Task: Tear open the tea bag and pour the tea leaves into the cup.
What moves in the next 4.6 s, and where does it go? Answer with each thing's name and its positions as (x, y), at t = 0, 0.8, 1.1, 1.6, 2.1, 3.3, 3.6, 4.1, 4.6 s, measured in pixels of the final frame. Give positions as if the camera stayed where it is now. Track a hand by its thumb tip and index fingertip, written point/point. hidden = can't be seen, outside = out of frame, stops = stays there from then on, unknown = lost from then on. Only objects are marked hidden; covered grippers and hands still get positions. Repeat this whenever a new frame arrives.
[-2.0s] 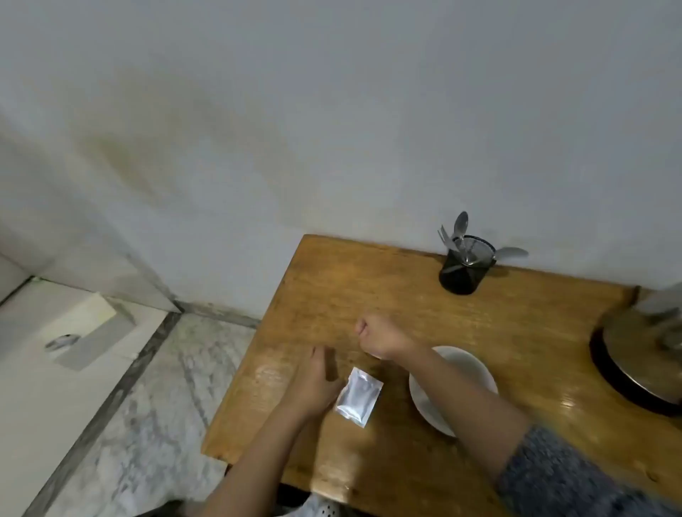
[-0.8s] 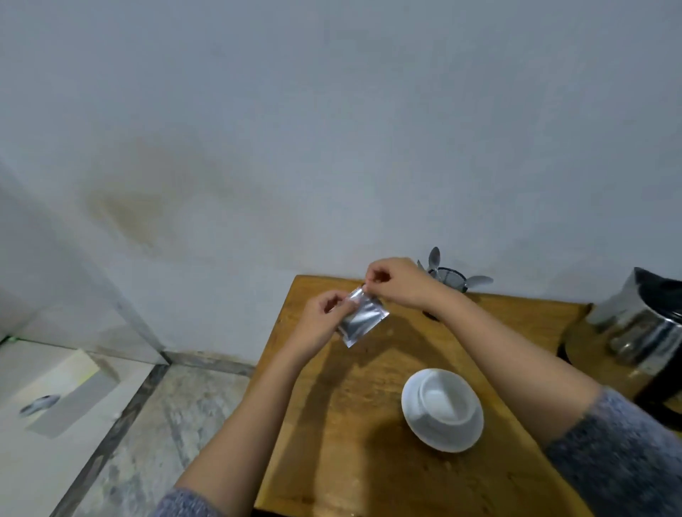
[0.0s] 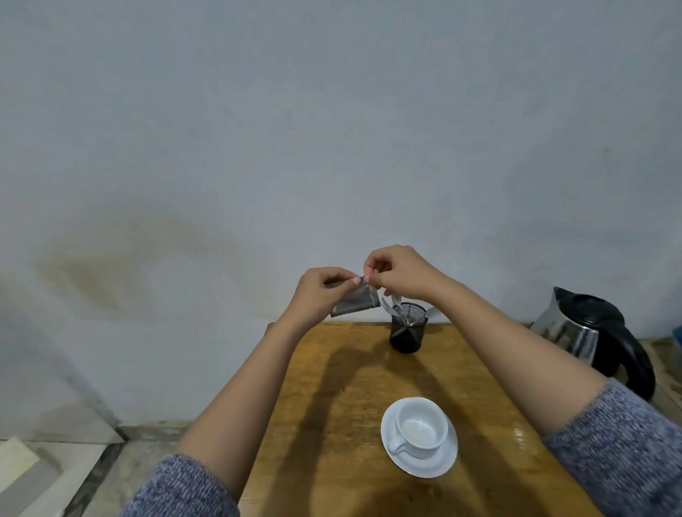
silver foil tea packet: (356, 298) (332, 302) (294, 291) (266, 319) (283, 346) (438, 406) (425, 411) (420, 408) (416, 411)
narrow silver foil strip: hidden hidden (336, 310) (305, 419) (301, 459) stops
left hand: (359, 279)/(363, 281) (333, 281)/(340, 281) (288, 277)/(289, 280) (258, 304)/(259, 303) (276, 330)/(279, 330) (436, 399)/(443, 387) (419, 396)/(426, 401) (412, 405)/(414, 404) (406, 406)/(408, 405)
right hand: (371, 278)/(366, 280) (347, 284)/(338, 283) (326, 311)/(322, 318) (329, 404)/(316, 402) (297, 404)/(302, 395) (446, 390)/(447, 391) (431, 397)/(433, 394) (433, 406)/(439, 412) (431, 404)/(427, 405)

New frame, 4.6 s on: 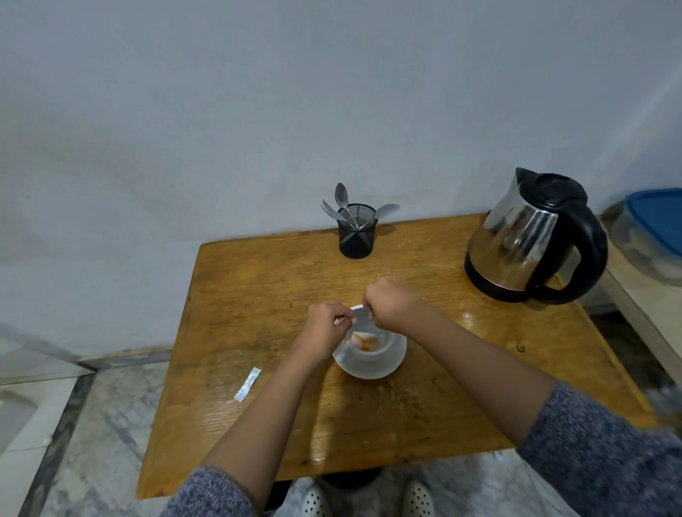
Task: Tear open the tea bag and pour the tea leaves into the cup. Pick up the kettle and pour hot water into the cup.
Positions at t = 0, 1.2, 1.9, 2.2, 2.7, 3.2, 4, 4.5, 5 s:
silver foil tea packet: (362, 321) (281, 333) (269, 391) stops
steel kettle with black handle: (530, 238) (530, 238) (530, 238) (530, 238) (530, 238) (514, 237) (496, 242) (457, 298) (457, 318)
left hand: (351, 318)/(353, 316) (268, 345)/(268, 340) (252, 396)/(250, 383) (312, 344)/(320, 341) (341, 336)/(353, 336) (345, 344)/(350, 330) (344, 336)/(351, 330) stops
right hand: (377, 312)/(373, 313) (291, 329)/(292, 317) (286, 371)/(281, 364) (373, 255)/(367, 252) (628, 224)/(608, 227) (603, 244)/(584, 248) (595, 226)/(578, 236) (526, 254)/(516, 275) (509, 265)/(508, 300)

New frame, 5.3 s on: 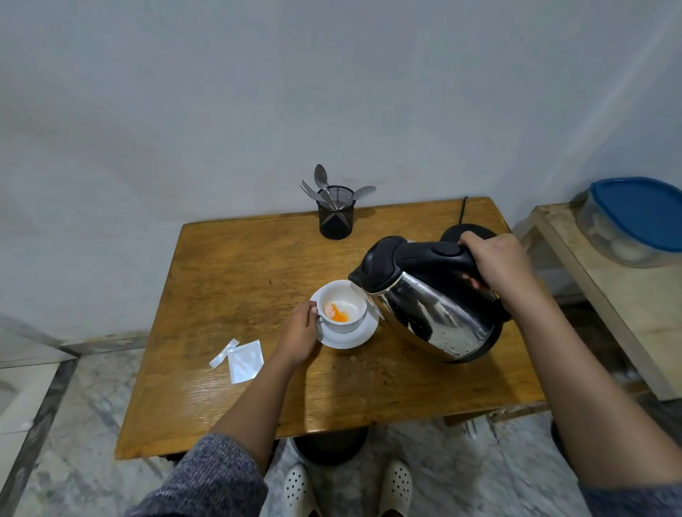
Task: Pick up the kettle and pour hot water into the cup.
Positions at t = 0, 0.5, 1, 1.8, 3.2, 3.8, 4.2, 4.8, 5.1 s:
right hand: (458, 234)/(455, 269) (454, 234)/(452, 270) (459, 225)/(463, 265) (461, 224)/(462, 263) (454, 225)/(457, 262) (456, 223)/(459, 262) (455, 226)/(457, 264) (459, 229)/(460, 267) (474, 232)/(471, 258)

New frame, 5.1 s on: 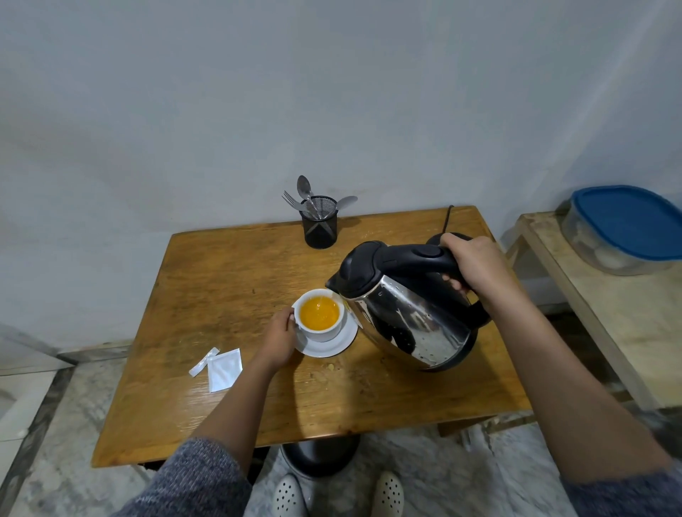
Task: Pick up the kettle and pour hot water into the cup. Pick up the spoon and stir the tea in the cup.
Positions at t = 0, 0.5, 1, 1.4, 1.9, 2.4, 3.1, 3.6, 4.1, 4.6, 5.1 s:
steel kettle with black handle: (407, 305) (437, 256) (476, 227) (474, 230) (468, 230) (469, 230) (488, 232) stops
metal spoon: (310, 200) (310, 200) (310, 200) (310, 200) (310, 200) (310, 200) (310, 200) (308, 200) (303, 174) (315, 231) (336, 294)
right hand: (439, 242)/(436, 268) (515, 228)/(504, 240) (559, 221)/(544, 224) (554, 229)/(545, 234) (543, 232)/(531, 236) (548, 228)/(534, 236) (353, 204)/(346, 204) (316, 210)/(315, 209) (302, 178)/(307, 187) (327, 225)/(322, 229) (344, 278)/(337, 286)

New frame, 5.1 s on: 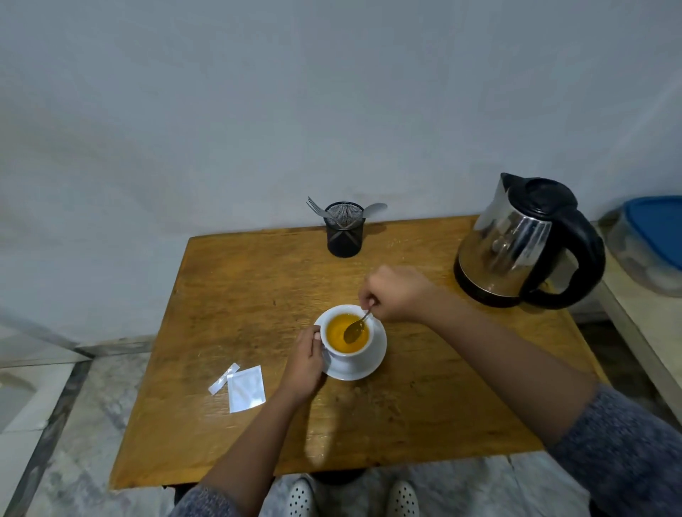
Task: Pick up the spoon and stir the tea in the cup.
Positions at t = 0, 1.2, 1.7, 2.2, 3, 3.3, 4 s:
metal spoon: (365, 317) (353, 315) (351, 325) (338, 324) (341, 328) (349, 333) (351, 330)
right hand: (376, 300)/(367, 308) (355, 291)/(354, 299) (343, 301)/(350, 311) (335, 311)/(336, 317) (332, 307)/(331, 311) (343, 311)/(341, 315) (347, 308)/(347, 312)

